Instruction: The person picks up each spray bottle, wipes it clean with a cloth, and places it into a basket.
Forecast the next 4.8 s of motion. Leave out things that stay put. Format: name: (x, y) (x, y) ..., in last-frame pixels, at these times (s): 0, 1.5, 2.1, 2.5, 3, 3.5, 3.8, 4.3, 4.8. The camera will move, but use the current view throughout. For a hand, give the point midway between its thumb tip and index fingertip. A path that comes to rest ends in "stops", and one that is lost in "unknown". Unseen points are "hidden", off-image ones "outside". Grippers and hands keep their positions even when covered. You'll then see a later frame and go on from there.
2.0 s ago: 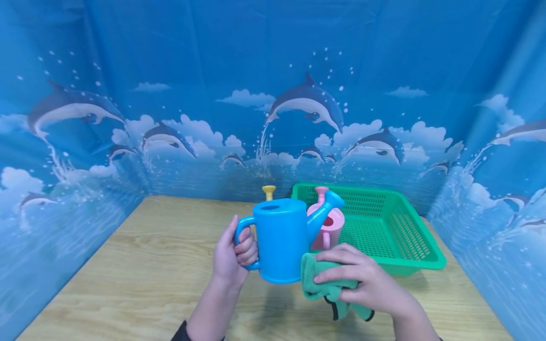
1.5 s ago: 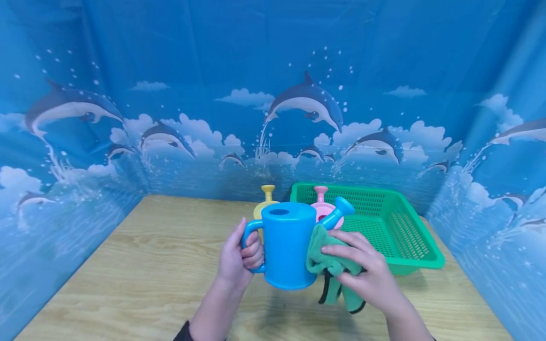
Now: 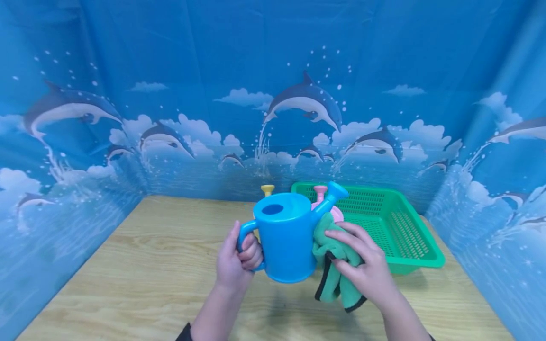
blue watering can: (287, 239) (271, 227) (264, 225) (262, 228) (268, 233) (275, 239) (278, 242) (268, 239) (260, 240)
green cloth with black trim: (335, 262) (340, 266) (349, 261) (354, 261) (356, 260) (353, 262) (332, 246) (301, 247) (278, 239)
left hand: (238, 237) (240, 237) (252, 247) (258, 254) (269, 269) (276, 276) (280, 278) (278, 274) (285, 280)
right hand: (330, 246) (328, 252) (341, 244) (344, 242) (349, 243) (345, 244) (323, 237) (300, 259) (274, 247)

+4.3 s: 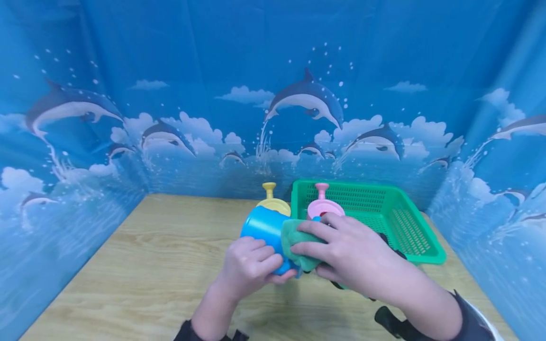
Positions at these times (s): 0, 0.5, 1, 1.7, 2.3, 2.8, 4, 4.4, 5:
blue watering can: (270, 236) (262, 237) (293, 266) (271, 241) (280, 257) (276, 246) (282, 255) (278, 252) (284, 258)
green cloth with black trim: (304, 244) (280, 236) (269, 233) (305, 236) (295, 241) (338, 248) (321, 232) (347, 239) (313, 230)
left hand: (281, 271) (288, 276) (288, 281) (279, 277) (282, 285) (279, 280) (282, 289) (279, 286) (283, 296)
right hand: (303, 256) (277, 244) (263, 239) (295, 240) (262, 224) (301, 232) (281, 220) (306, 226) (279, 212)

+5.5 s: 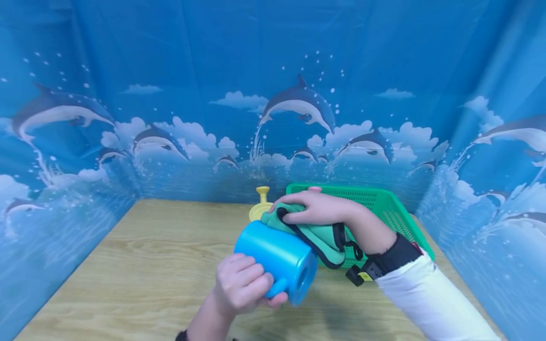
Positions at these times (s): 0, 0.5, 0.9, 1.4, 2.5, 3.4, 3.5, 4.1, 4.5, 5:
blue watering can: (276, 259) (271, 255) (276, 259) (280, 265) (282, 271) (275, 264) (272, 262) (259, 249) stops
green cloth with black trim: (311, 233) (339, 243) (331, 241) (306, 233) (336, 253) (337, 252) (340, 253) (344, 243) (344, 247) (348, 259)
left hand: (273, 291) (269, 288) (274, 293) (275, 303) (273, 310) (267, 295) (264, 291) (251, 271) stops
right hand: (275, 214) (298, 224) (290, 221) (270, 215) (293, 237) (292, 239) (296, 242) (313, 218) (321, 217) (330, 228)

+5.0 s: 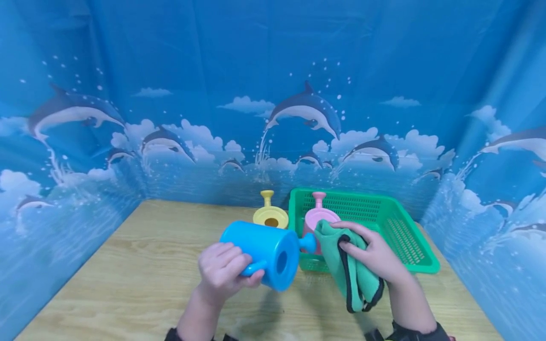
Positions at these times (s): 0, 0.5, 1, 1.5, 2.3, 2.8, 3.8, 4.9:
blue watering can: (261, 251) (261, 252) (261, 246) (274, 254) (307, 238) (328, 238) (363, 229) (366, 221)
green cloth with black trim: (352, 265) (358, 274) (372, 273) (383, 269) (402, 267) (414, 266) (423, 265) (422, 265)
left hand: (252, 270) (252, 267) (243, 246) (248, 240) (277, 231) (297, 227) (356, 232) (377, 242)
right hand: (334, 233) (342, 241) (359, 240) (376, 235) (397, 231) (413, 230) (423, 230) (422, 231)

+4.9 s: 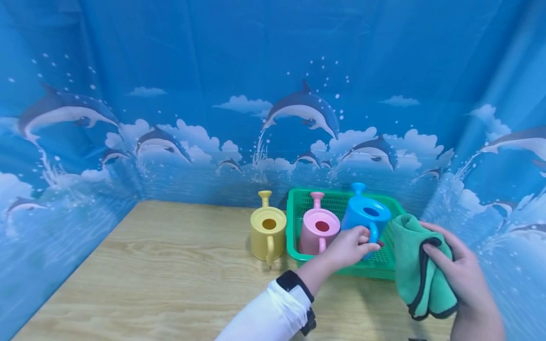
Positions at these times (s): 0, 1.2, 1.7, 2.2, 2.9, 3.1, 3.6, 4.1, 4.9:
blue watering can: (364, 222) hidden (357, 232) (356, 231) (356, 236) stops

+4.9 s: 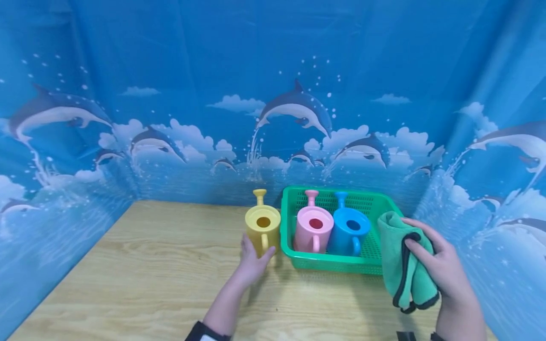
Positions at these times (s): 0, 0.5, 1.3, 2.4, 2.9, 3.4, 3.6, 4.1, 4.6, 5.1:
green cloth with black trim: (406, 262) (406, 262) (404, 264) (399, 264) (393, 264) (388, 263) (388, 263) (380, 258) (357, 261) (328, 268)
yellow watering can: (263, 231) (262, 230) (262, 235) (249, 239) (235, 236) (234, 239) (235, 238) (249, 245) (267, 253) (279, 260)
left hand: (256, 241) (255, 242) (256, 251) (235, 231) (223, 228) (221, 226) (221, 226) (231, 231) (245, 237) (262, 246)
right hand: (402, 229) (402, 229) (399, 228) (392, 229) (385, 228) (382, 228) (382, 228) (374, 227) (350, 239) (322, 262)

